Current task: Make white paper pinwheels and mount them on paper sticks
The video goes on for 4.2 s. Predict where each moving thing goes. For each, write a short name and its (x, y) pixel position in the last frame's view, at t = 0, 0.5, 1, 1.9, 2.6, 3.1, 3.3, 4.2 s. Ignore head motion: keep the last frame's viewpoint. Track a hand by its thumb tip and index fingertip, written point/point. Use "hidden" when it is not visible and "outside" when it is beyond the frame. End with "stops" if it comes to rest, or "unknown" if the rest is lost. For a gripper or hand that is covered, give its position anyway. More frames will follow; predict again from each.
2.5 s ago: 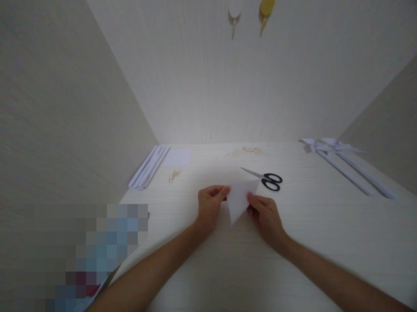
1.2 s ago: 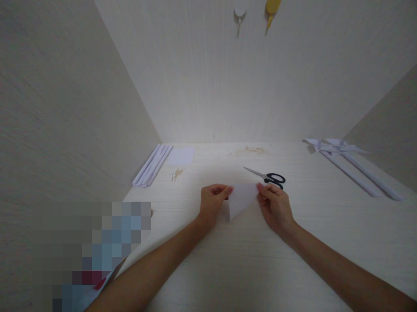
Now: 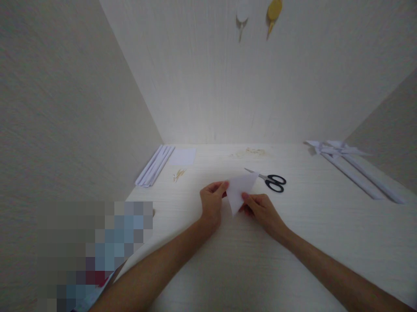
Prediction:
right hand: (240, 194)/(242, 213) (242, 193)/(247, 207) (239, 198)/(243, 215) (239, 198)/(246, 216) (237, 200)/(244, 217) (232, 209)/(236, 220) (232, 211)/(236, 221) (240, 201)/(243, 208)

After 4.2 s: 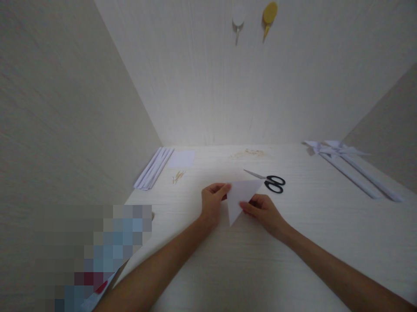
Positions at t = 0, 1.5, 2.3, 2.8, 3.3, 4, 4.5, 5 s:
white square paper sheet: (240, 195) (248, 187) (246, 184) (252, 185) (254, 184) (249, 187) (241, 185) (232, 180)
left hand: (232, 184)/(230, 188) (247, 202)/(242, 217) (243, 200)/(238, 216) (240, 191)/(238, 201) (236, 190)/(234, 199) (245, 196)/(244, 211) (237, 193)/(235, 207) (229, 187)/(228, 200)
right hand: (240, 203)/(243, 210) (253, 191)/(258, 202) (261, 187)/(261, 203) (249, 194)/(250, 206) (252, 192)/(257, 205) (247, 197)/(251, 211) (251, 195)/(258, 205) (266, 186)/(271, 196)

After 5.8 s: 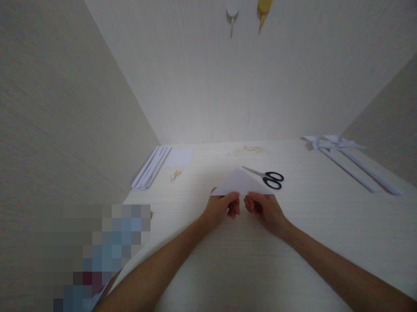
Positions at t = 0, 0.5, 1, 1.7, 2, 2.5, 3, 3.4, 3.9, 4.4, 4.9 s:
white square paper sheet: (240, 183) (258, 171) (237, 187) (247, 201) (244, 202) (246, 202) (245, 200) (239, 179) (238, 176) (239, 175) (240, 171)
left hand: (237, 193)/(237, 207) (210, 177)/(209, 184) (230, 183)/(223, 192) (253, 209)/(240, 204) (252, 211)/(239, 207) (249, 207)/(241, 206) (244, 197)/(243, 199) (231, 185)/(225, 189) (222, 180)/(216, 182) (222, 178)/(218, 180) (220, 177)/(218, 179)
right hand: (246, 193)/(252, 209) (260, 182)/(261, 194) (252, 190)/(256, 198) (246, 198)/(246, 205) (252, 197)/(249, 212) (250, 207)/(253, 210) (245, 201)/(244, 200) (250, 189)/(254, 190) (255, 182)/(261, 192) (256, 182)/(263, 191) (255, 182)/(258, 184)

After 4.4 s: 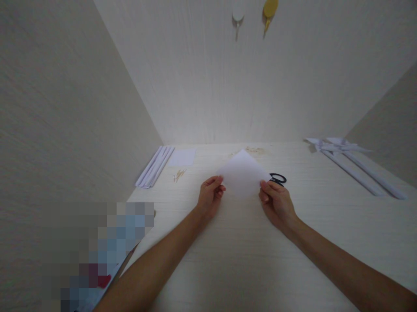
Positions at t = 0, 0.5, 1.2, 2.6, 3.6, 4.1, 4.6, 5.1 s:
white square paper sheet: (242, 175) (243, 172) (245, 177) (236, 187) (234, 196) (231, 202) (229, 207) (237, 205)
left hand: (225, 178)/(221, 180) (223, 177)/(221, 178) (228, 179)/(228, 180) (224, 176)/(232, 182) (228, 185)/(226, 180) (232, 187)/(230, 183) (232, 196)/(232, 189) (241, 194)/(243, 195)
right hand: (259, 183)/(266, 192) (258, 182)/(260, 184) (261, 182)/(260, 183) (252, 193)/(252, 193) (243, 217)/(234, 219) (239, 222)/(236, 225) (238, 222)/(235, 225) (244, 199)/(243, 201)

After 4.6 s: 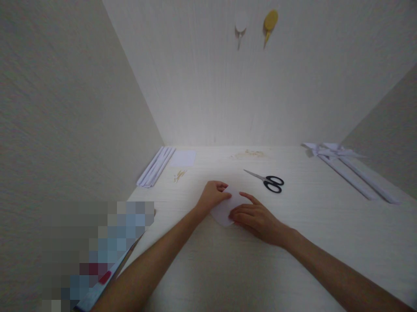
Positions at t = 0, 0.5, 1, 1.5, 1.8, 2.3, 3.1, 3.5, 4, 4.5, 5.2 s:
white square paper sheet: (228, 207) (235, 205) (237, 206) (238, 207) (238, 207) (239, 208) (239, 212) (238, 213) (241, 189) stops
left hand: (231, 196)/(231, 190) (239, 194)/(241, 195) (239, 196)/(243, 197) (241, 198)/(245, 199) (241, 198)/(245, 198) (241, 198)/(245, 202) (241, 200)/(240, 203) (241, 200)/(238, 206) (234, 182)/(236, 187) (233, 183)/(234, 188) (235, 185)/(235, 193)
right hand: (236, 221)/(233, 225) (242, 199)/(242, 202) (243, 197)/(245, 204) (243, 197)/(246, 205) (243, 196)/(245, 205) (243, 196)/(246, 206) (242, 199)/(247, 206) (242, 201)/(246, 206) (240, 194)/(239, 189) (243, 194)/(243, 197) (248, 188)/(247, 187)

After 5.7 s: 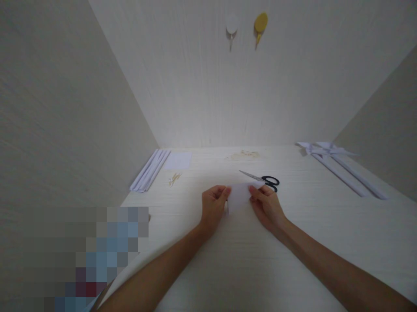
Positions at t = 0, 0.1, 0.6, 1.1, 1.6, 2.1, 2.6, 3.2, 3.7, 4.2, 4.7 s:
white square paper sheet: (239, 194) (239, 194) (239, 194) (237, 192) (237, 193) (235, 190) (231, 189) (231, 188) (225, 189) (234, 195) (243, 186)
left hand: (232, 187)/(231, 195) (231, 187)/(231, 195) (231, 188)/(231, 196) (229, 185)/(229, 192) (228, 185)/(229, 192) (225, 185)/(226, 189) (222, 184)/(223, 188) (221, 184)/(222, 189) (216, 180)/(217, 186) (227, 184)/(228, 189) (242, 199)/(240, 207)
right hand: (249, 187)/(254, 190) (253, 183)/(255, 189) (258, 181)/(262, 187) (245, 190)/(242, 208) (233, 202)/(236, 211) (233, 200)/(237, 217) (230, 208)/(236, 217) (228, 216)/(235, 222) (229, 210)/(237, 217) (238, 198)/(245, 214) (245, 192)/(248, 209)

